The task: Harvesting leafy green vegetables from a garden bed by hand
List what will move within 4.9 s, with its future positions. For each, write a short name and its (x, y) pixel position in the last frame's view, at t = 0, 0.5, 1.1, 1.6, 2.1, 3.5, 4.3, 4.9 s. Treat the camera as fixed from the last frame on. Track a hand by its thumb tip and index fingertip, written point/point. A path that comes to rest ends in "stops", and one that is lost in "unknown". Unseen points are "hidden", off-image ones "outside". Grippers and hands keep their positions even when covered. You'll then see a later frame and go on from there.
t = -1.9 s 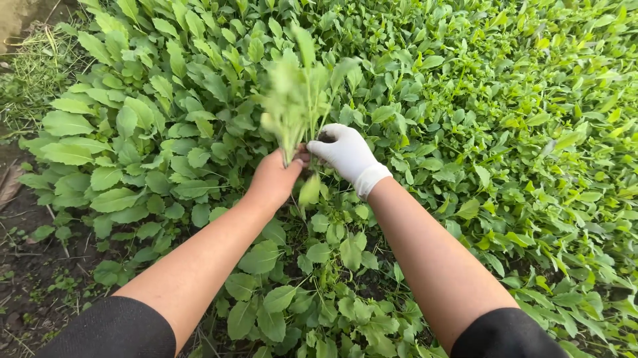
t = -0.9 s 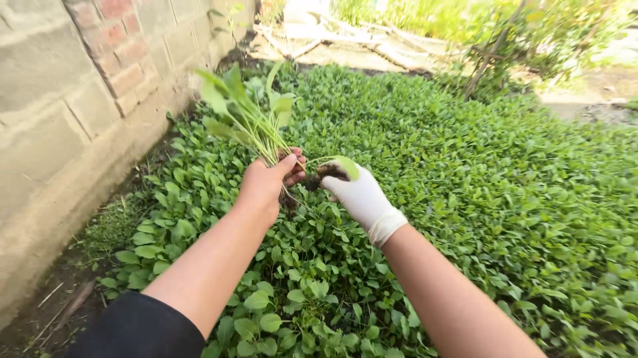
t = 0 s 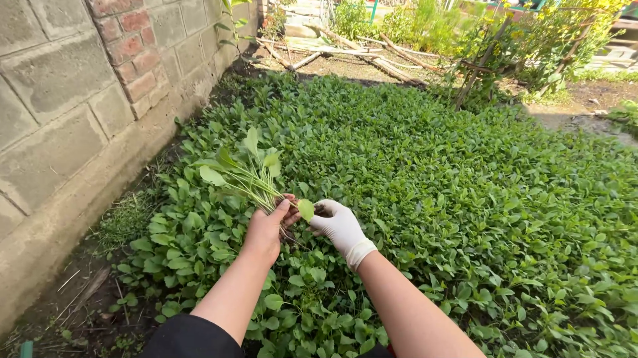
bunch of leafy green seedlings: (254, 182) (254, 188) (259, 191) (268, 191) (216, 194) (266, 188) (223, 191) (222, 194)
left hand: (288, 200)/(292, 197) (286, 203)/(291, 200) (290, 207)/(294, 204) (301, 209)/(305, 206) (252, 198)/(256, 196) (298, 208)/(300, 209) (264, 196)/(269, 197) (247, 198)/(260, 212)
right hand: (302, 219)/(306, 212) (323, 221)/(322, 213) (341, 221)/(337, 211) (316, 228)/(319, 222) (337, 227)/(339, 222) (305, 226)/(305, 225) (318, 230)/(329, 223) (317, 221)/(316, 215)

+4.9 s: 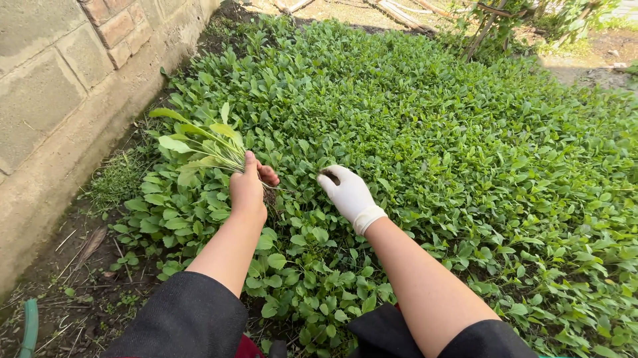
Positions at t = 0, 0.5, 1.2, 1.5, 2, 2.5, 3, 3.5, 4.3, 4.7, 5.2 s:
bunch of leafy green seedlings: (217, 149) (274, 149) (231, 136) (206, 139) (204, 142) (208, 135) (208, 177) (236, 205) (212, 203) (209, 205) (188, 205)
left hand: (244, 154)/(259, 169) (306, 167)/(308, 183) (261, 156)/(262, 163) (237, 164)/(238, 171) (234, 168)/(232, 178) (214, 169)/(215, 173) (215, 199)/(225, 201) (245, 222)/(249, 219) (225, 217)/(232, 214) (223, 221)/(231, 218) (204, 220)/(213, 217)
right hand: (321, 179)/(319, 173) (336, 159)/(320, 171) (326, 163)/(321, 173) (304, 180)/(316, 176) (299, 190)/(306, 154) (290, 190)/(288, 183) (269, 214)/(262, 216) (271, 238)/(269, 230) (256, 255)/(256, 254) (258, 266)/(264, 264) (243, 235)/(254, 238)

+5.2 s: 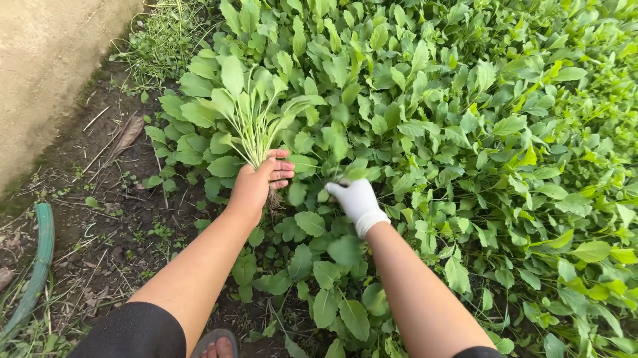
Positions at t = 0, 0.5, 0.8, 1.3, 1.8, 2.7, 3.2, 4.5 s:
bunch of leafy green seedlings: (254, 127) (326, 144) (308, 130) (297, 129) (285, 129) (296, 132) stops
left hand: (273, 160)/(287, 155) (319, 182)/(323, 169) (310, 173)/(311, 166) (312, 163)/(306, 168) (300, 156)/(301, 159) (310, 158)/(311, 162) (307, 161)/(308, 166) (308, 162)/(311, 171)
right hand: (320, 187)/(332, 191) (320, 181)/(326, 176) (313, 176)/(318, 170) (414, 178)/(412, 165) (403, 174)/(391, 160) (386, 199)/(385, 194) (391, 192)/(394, 193) (380, 184)/(388, 187)

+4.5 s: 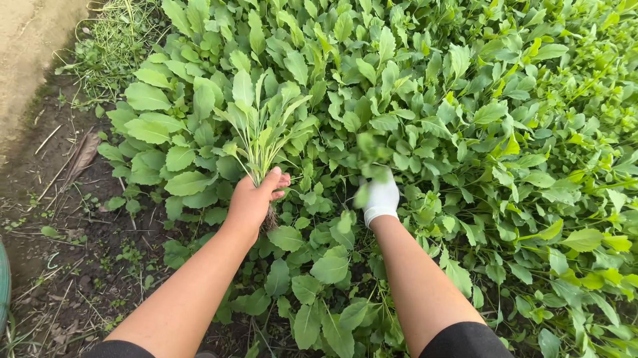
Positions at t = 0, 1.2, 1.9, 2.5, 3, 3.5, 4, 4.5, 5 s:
bunch of leafy green seedlings: (259, 141) (263, 143) (258, 143) (260, 142) (259, 143) (266, 137) (348, 38) outside (549, 88)
small clump of green seedlings: (373, 161) (383, 175) (379, 170) (381, 171) (376, 170) (377, 167) (459, 91) outside outside
left hand: (278, 168)/(283, 176) (280, 169)/(285, 176) (278, 168)/(283, 177) (279, 168)/(284, 175) (277, 170)/(282, 178) (284, 163)/(289, 170) (362, 80)/(357, 96) outside/(534, 28) (576, 225)/(493, 204)
right hand: (362, 180)/(371, 183) (367, 189)/(375, 188) (365, 187)/(370, 187) (373, 189)/(379, 192) (355, 184)/(363, 188) (350, 185)/(355, 187) (407, 135)/(409, 130) (630, 176)/(620, 169) (558, 240)/(535, 206)

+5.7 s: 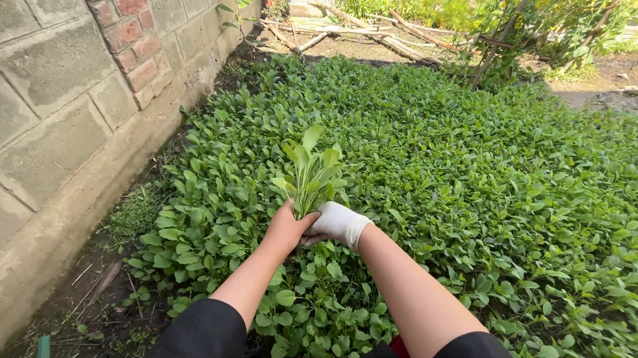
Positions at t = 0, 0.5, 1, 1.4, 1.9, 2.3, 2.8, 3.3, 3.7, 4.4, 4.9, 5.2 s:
bunch of leafy green seedlings: (306, 185) (283, 173) (255, 180) (252, 178) (271, 208) (264, 229) (260, 232) (259, 234) (261, 233) (256, 230) (250, 237) (250, 237)
left hand: (320, 212)/(303, 200) (295, 196)/(287, 195) (267, 199)/(271, 204) (267, 197)/(261, 199) (279, 221)/(282, 233) (273, 238)/(278, 247) (270, 241)/(275, 250) (270, 243)/(274, 252) (272, 243)/(275, 251) (271, 243)/(265, 242) (264, 249)/(261, 251) (266, 249)/(263, 250)
right hand: (299, 236)/(297, 229) (289, 221)/(288, 217) (318, 188)/(315, 192) (325, 188)/(328, 189) (327, 238)/(321, 237) (319, 274)/(316, 273) (311, 266)/(312, 265) (303, 272)/(310, 270) (299, 266)/(307, 267) (274, 259)/(275, 255) (332, 268)/(334, 268) (316, 264)/(324, 265)

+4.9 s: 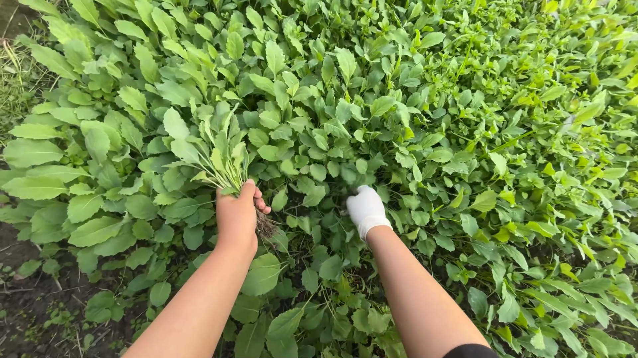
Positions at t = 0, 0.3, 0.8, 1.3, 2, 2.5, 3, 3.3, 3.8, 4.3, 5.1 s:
bunch of leafy green seedlings: (223, 164) (223, 165) (226, 166) (227, 164) (224, 153) (242, 132) (282, 144) (275, 151) (265, 142) (284, 135) (317, 184)
sprig of thin-stemmed greens with roots: hidden hidden hidden (355, 180) (386, 111) (346, 135) hidden hidden hidden hidden hidden
left hand: (249, 185)/(244, 186) (251, 186)/(246, 186) (255, 188)/(250, 188) (255, 187)/(250, 185) (253, 175)/(250, 174) (269, 156)/(273, 151) (288, 188)/(281, 154) (279, 192)/(284, 176) (249, 147)/(283, 158) (317, 179)/(299, 149) (334, 203)/(330, 223)
right hand: (349, 201)/(351, 197) (328, 195)/(338, 194) (319, 195)/(328, 194) (324, 199)/(331, 197) (373, 114)/(367, 104) (319, 159)/(330, 158) (292, 181)/(294, 178) (302, 166)/(303, 162) (381, 184)/(367, 182) (363, 194)/(345, 188) (356, 234)/(339, 223)

